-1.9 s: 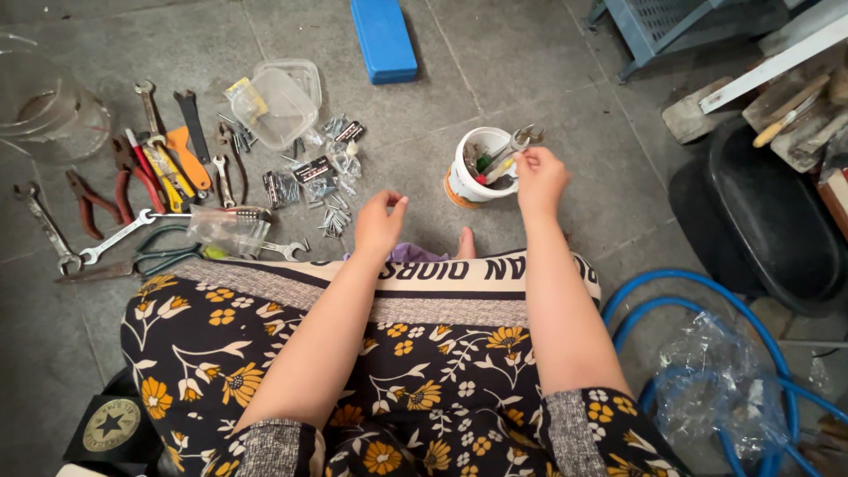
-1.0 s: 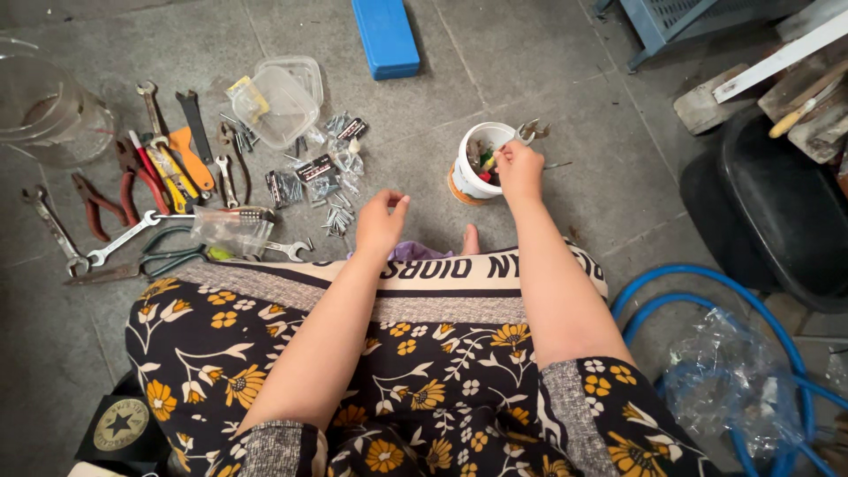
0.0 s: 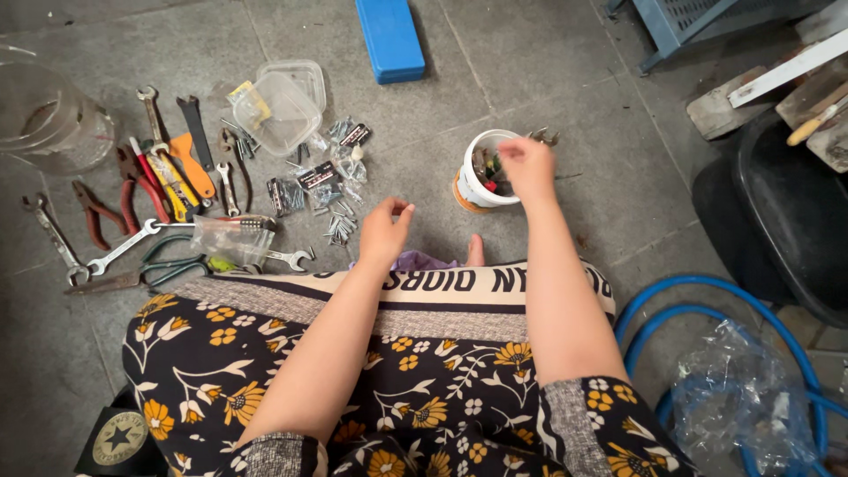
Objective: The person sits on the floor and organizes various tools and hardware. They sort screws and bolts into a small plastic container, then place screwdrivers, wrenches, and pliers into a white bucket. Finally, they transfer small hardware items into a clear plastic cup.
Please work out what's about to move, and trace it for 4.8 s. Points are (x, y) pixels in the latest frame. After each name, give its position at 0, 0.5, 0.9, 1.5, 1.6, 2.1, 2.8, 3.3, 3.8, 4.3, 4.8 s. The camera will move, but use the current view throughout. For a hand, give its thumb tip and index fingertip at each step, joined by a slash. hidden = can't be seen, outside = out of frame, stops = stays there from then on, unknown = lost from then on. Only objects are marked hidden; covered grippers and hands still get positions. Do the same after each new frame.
white plastic bucket with orange label: (486, 172) (486, 172) (486, 172) (486, 172) (486, 172) (489, 171) (484, 157) (458, 135) (446, 149) stops
left hand: (411, 206)/(406, 205) (412, 207)/(407, 205) (410, 205)/(406, 205) (412, 207)/(406, 206) (412, 207)/(406, 206) (412, 207)/(407, 206) (409, 208)/(404, 207) (396, 213)/(391, 214) (388, 209)/(387, 214) (317, 239)/(319, 236) (258, 247)/(262, 248)
right hand: (503, 157)/(500, 146) (490, 171)/(492, 163) (499, 143)/(502, 139) (510, 150)/(512, 149) (501, 175)/(506, 174) (500, 200)/(509, 189) (487, 171)/(472, 188) (477, 146)/(459, 172) (426, 197)/(446, 203) (388, 202)/(393, 191) (362, 206)/(361, 200)

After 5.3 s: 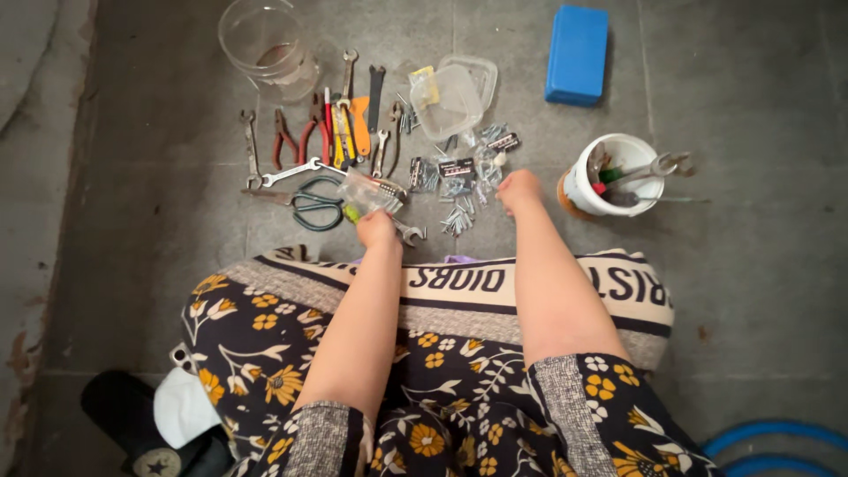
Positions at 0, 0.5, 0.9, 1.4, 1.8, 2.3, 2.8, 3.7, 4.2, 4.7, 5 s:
small clear plastic bag: (370, 195) (365, 199) (365, 199) (354, 193) (367, 188) (431, 191) (448, 197) (473, 211) (474, 225) (470, 210) (467, 186)
left hand: (380, 205)/(386, 208) (462, 235)/(454, 231) (409, 209)/(408, 192) (387, 197)/(388, 189) (399, 214)/(377, 190) (424, 185)/(414, 179) (441, 185)/(433, 182) (480, 222)/(458, 177) (482, 230)/(466, 192) (481, 215)/(470, 175) (480, 205)/(461, 171)
right hand: (496, 196)/(500, 192) (488, 199)/(489, 193) (481, 205)/(482, 199) (477, 208)/(480, 203) (474, 209)/(480, 201) (455, 197)/(456, 188) (449, 189)/(449, 192) (475, 200)/(465, 192) (476, 205)/(466, 194) (481, 197)/(471, 184) (498, 174)/(494, 166)

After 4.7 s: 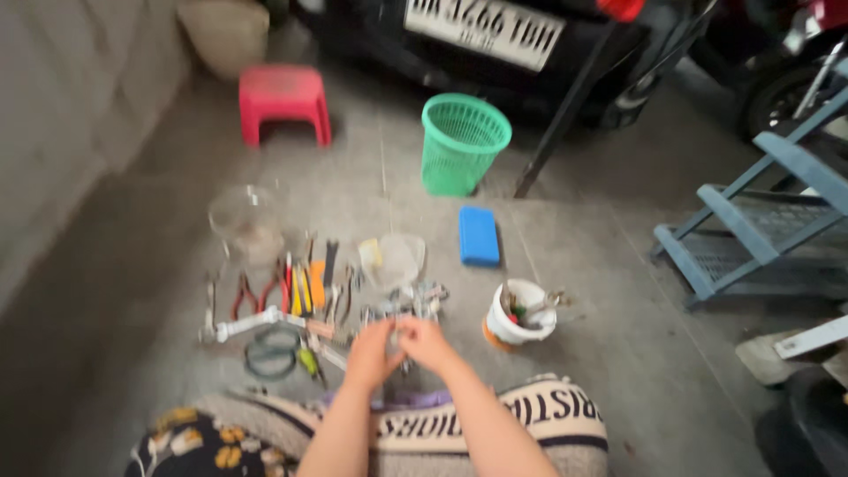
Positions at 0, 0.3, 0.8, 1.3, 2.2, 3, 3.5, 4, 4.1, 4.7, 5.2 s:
small clear plastic bag: (395, 342) (394, 326) (372, 319) (370, 315) (381, 323) (384, 324) (374, 317) (382, 322) (381, 322) (384, 324) (388, 327)
left hand: (404, 352)/(392, 319) (402, 343)/(384, 317) (390, 332)/(365, 310) (390, 326)/(365, 306) (398, 339)/(376, 311) (401, 342)/(380, 312) (396, 328)/(367, 310) (400, 337)/(375, 310) (401, 337)/(376, 311) (401, 341)/(380, 311) (404, 344)/(383, 313)
right hand: (402, 339)/(393, 329) (414, 319)/(410, 314) (431, 358)/(431, 353) (423, 374)/(426, 368) (421, 358)/(427, 355) (413, 309)/(414, 311) (427, 361)/(427, 354) (428, 366)/(429, 360) (427, 364)/(429, 360) (421, 338)/(425, 335) (402, 315)/(403, 309)

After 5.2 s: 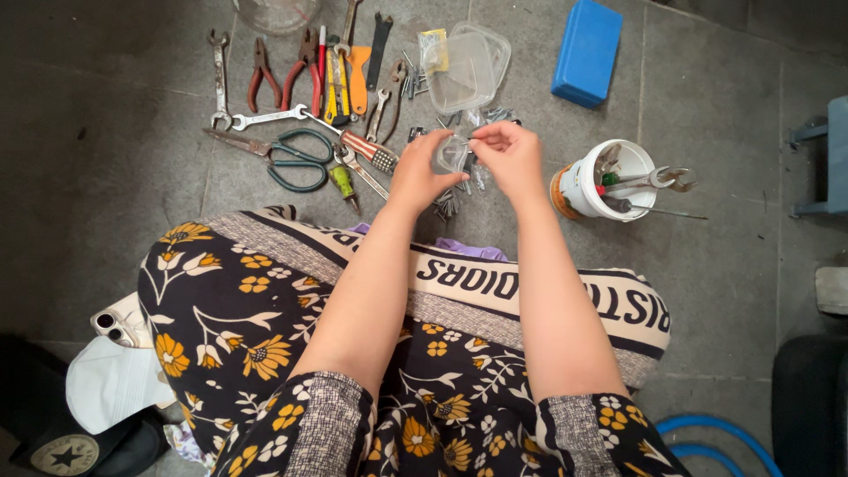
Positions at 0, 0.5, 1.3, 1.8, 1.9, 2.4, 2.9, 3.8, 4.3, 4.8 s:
right hand: (472, 142)/(475, 135) (487, 160)/(486, 159) (466, 200)/(475, 195) (467, 198)/(475, 192) (468, 198)/(475, 192) (470, 168)/(477, 170) (468, 157)/(465, 165) (470, 191)/(470, 191) stops

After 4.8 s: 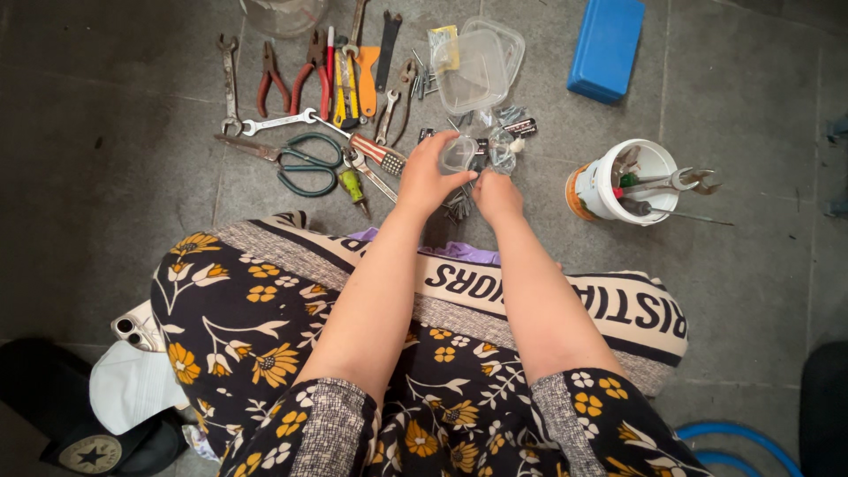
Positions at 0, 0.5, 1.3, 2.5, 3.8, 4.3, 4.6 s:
right hand: (478, 190)/(482, 186) (479, 166)/(487, 164) (486, 141)/(487, 144) (469, 208)/(472, 207) (486, 149)/(489, 151) (486, 147)/(487, 149) (470, 188)/(478, 190)

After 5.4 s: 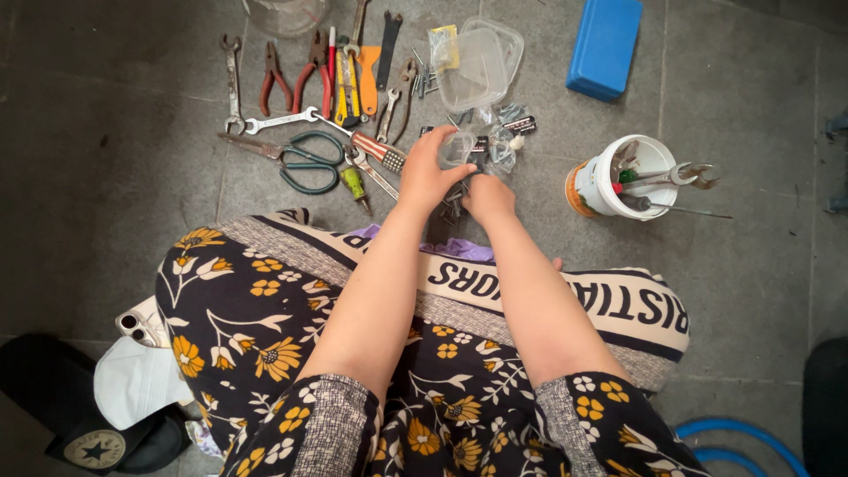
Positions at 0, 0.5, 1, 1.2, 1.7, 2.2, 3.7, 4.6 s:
right hand: (469, 199)/(473, 196) (480, 161)/(488, 160) (472, 149)/(478, 151) (481, 153)/(485, 156) (459, 216)/(468, 209) (461, 216)/(466, 206) (476, 141)/(477, 143) (464, 193)/(470, 186)

